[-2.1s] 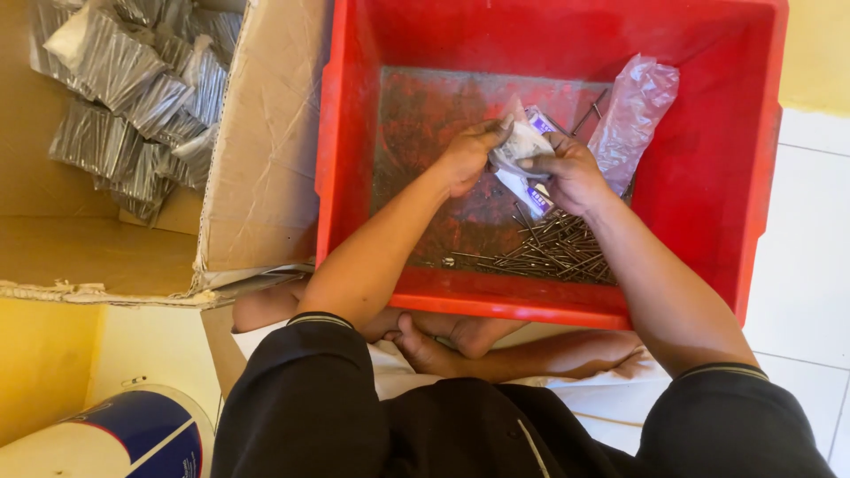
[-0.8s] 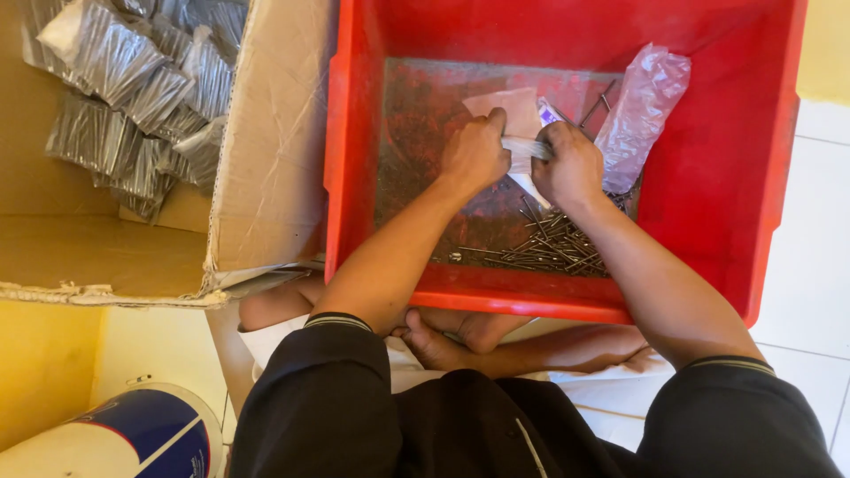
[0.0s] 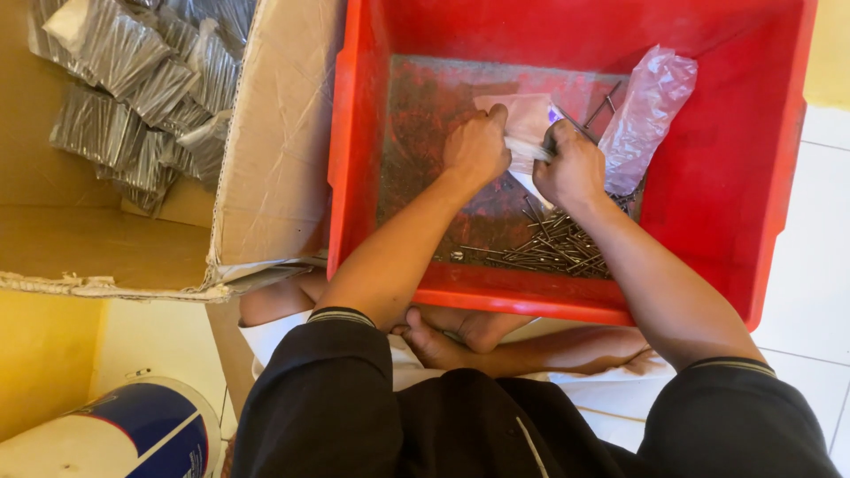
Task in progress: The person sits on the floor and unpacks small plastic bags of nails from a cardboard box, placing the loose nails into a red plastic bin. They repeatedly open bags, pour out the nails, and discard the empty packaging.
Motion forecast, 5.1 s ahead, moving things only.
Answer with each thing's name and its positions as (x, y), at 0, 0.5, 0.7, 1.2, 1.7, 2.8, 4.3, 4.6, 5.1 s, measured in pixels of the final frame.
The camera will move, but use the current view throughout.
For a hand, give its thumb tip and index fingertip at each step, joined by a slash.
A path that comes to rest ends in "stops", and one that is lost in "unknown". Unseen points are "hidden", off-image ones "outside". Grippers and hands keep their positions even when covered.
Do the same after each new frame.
small translucent plastic bag with rolled rim: (522, 135) (535, 161) (536, 166) (541, 166) (548, 181) (539, 151) (224, 412) (206, 431) (77, 374)
left hand: (501, 147)/(498, 127) (524, 173)/(521, 156) (526, 172)/(522, 160) (529, 171)/(528, 159) (526, 186)/(530, 174) (516, 169)/(514, 152) (241, 427)/(225, 421) (228, 442)/(205, 437) (124, 407)/(87, 411)
right hand: (544, 155)/(552, 146) (553, 169)/(562, 159) (563, 162)/(569, 168) (567, 165)/(572, 174) (578, 191)/(582, 202) (564, 178)/(569, 176) (228, 402)/(212, 399) (207, 425)/(185, 426) (120, 363)/(73, 364)

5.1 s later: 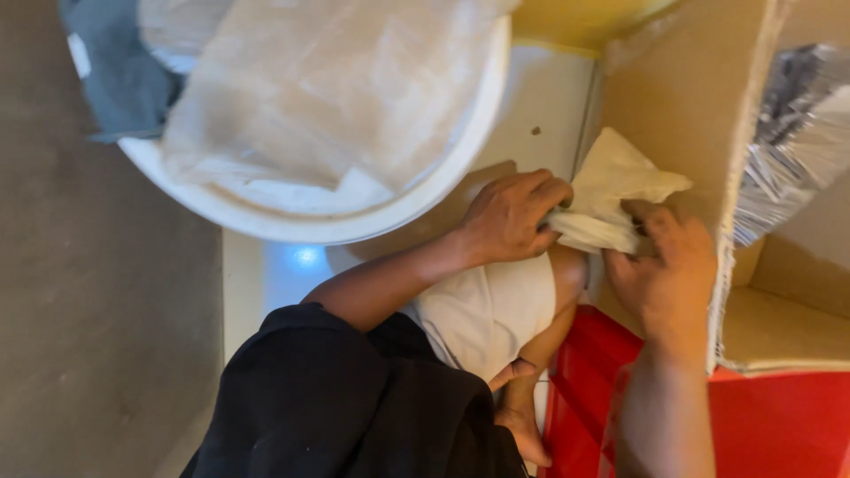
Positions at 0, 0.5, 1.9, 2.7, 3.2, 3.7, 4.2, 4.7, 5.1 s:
small translucent plastic bag with rolled rim: (607, 202) (820, 183) outside (826, 230) (843, 227) (842, 207) outside (818, 274) (830, 241)
left hand: (548, 228)/(559, 205) (753, 179)/(793, 156) (843, 274)/(819, 256) (762, 234)/(848, 201) (767, 232)/(836, 211) (763, 209)/(816, 196) (794, 255)/(844, 251) (805, 300)/(840, 290) (784, 241)/(805, 242)
right hand: (616, 243)/(624, 204) (792, 228)/(828, 202) (810, 271)/outside (814, 269)/outside (826, 276)/outside (807, 266)/(846, 253) (810, 325)/(837, 344) (813, 302)/(822, 294) (783, 272)/(814, 266)

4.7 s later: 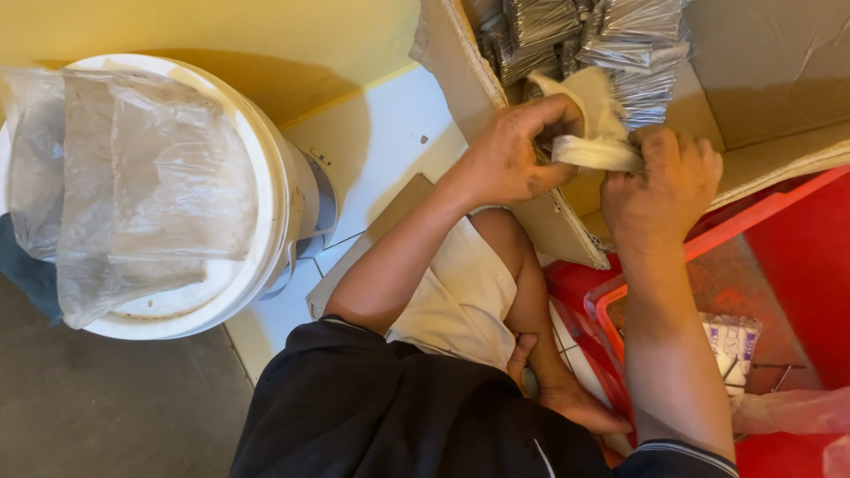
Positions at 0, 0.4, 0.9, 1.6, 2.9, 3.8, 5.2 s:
small translucent plastic bag with rolled rim: (592, 135) (573, 106) (548, 128) (486, 142) (687, 264) (734, 390) (717, 370)
left hand: (564, 166)/(572, 145) (529, 130)/(526, 124) (528, 177)/(522, 152) (435, 137)/(442, 141) (652, 259)/(653, 262) (716, 367)/(732, 363) (715, 363)/(721, 356)
right hand: (643, 154)/(638, 145) (584, 147)/(599, 129) (595, 121)/(602, 115) (520, 178)/(503, 139) (695, 288)/(704, 317) (731, 415)/(735, 413) (715, 388)/(716, 378)

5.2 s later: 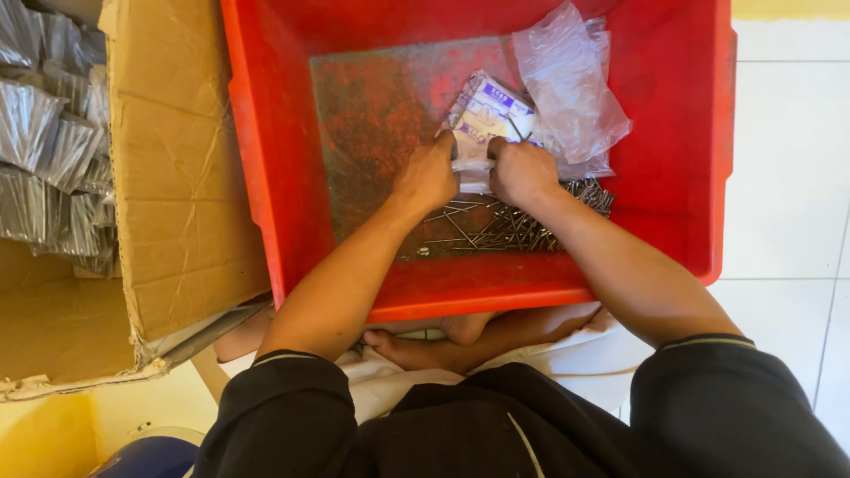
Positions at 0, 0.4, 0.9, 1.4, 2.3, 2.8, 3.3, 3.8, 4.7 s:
small translucent plastic bag with rolled rim: (473, 163) (468, 167) (481, 178) (474, 173) (473, 184) (472, 184) (469, 182) (470, 172) (468, 151)
handful of metal nails: hidden hidden (491, 151) (514, 157) (502, 151) (493, 161) (490, 164) (485, 151) (486, 149)
left hand: (452, 173)/(452, 158) (445, 176)/(447, 163) (471, 197)/(475, 169) (443, 186)/(448, 184) (435, 194)/(447, 190) (438, 192)/(447, 190) (464, 197)/(454, 183) (461, 183)/(451, 165) (453, 178)/(445, 169)
right hand: (496, 171)/(494, 158) (485, 178)/(482, 165) (506, 176)/(499, 160) (510, 186)/(513, 165) (501, 156)/(496, 149) (484, 166)/(478, 161) (477, 168)/(471, 164) (485, 148)/(484, 147) (492, 141)/(493, 142)

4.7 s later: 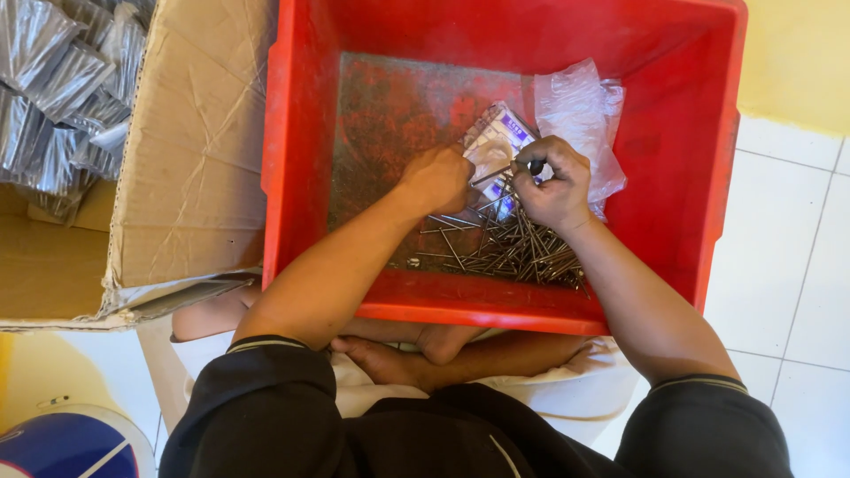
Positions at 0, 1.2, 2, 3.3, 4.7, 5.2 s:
small translucent plastic bag with rolled rim: (486, 170) (480, 182) (480, 186) (477, 226) (473, 235) (470, 207)
white and purple printed packet: (498, 146) (498, 146) (498, 146) (494, 163) (443, 112) (411, 99)
handful of metal nails: (510, 169) (517, 174) (502, 185) hidden hidden hidden
left hand: (467, 192)/(460, 183) (440, 183)/(444, 184) (442, 192)/(447, 189) (455, 203)/(453, 209) (454, 217)/(453, 222) (443, 213)/(441, 210)
right hand: (516, 162)/(519, 163) (527, 176)/(525, 173) (502, 184)/(496, 183) (508, 169)/(500, 154) (468, 100)/(468, 88) (487, 212)/(488, 194)

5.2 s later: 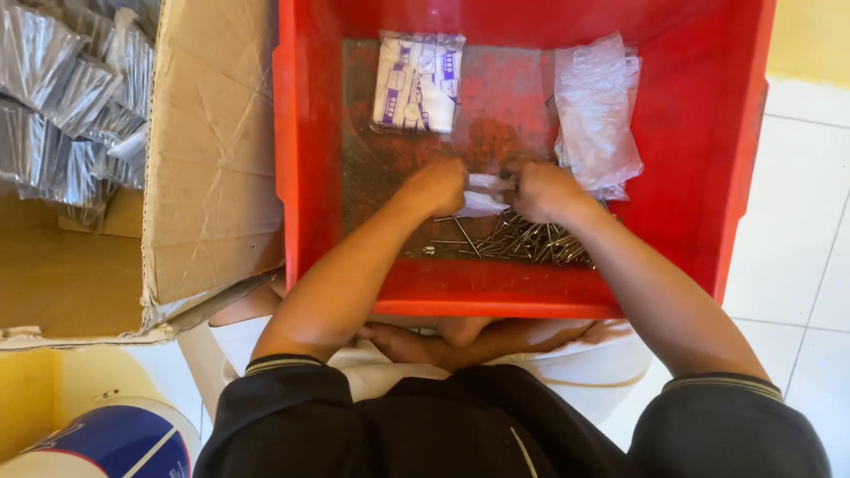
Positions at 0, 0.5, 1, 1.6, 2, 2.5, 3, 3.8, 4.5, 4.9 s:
small translucent plastic bag with rolled rim: (483, 194) (477, 184) (481, 189) (481, 190) (479, 177) (475, 169) (482, 183) (478, 191) stops
left hand: (456, 202)/(455, 198) (447, 196)/(448, 201) (449, 202)/(456, 200) (454, 205)/(456, 199) (454, 190)/(451, 186) (444, 183)/(450, 173) (447, 191)/(455, 189) (464, 201)/(463, 194) (458, 203)/(458, 191) (456, 206)/(460, 193)
right hand: (502, 197)/(501, 179) (500, 176)/(504, 173) (501, 188)/(506, 182) (527, 183)/(533, 184) (553, 182)/(559, 182) (564, 171)/(552, 155) (559, 173)/(537, 156) (500, 185)/(498, 186) (528, 187)/(525, 178) (541, 180)/(543, 179)

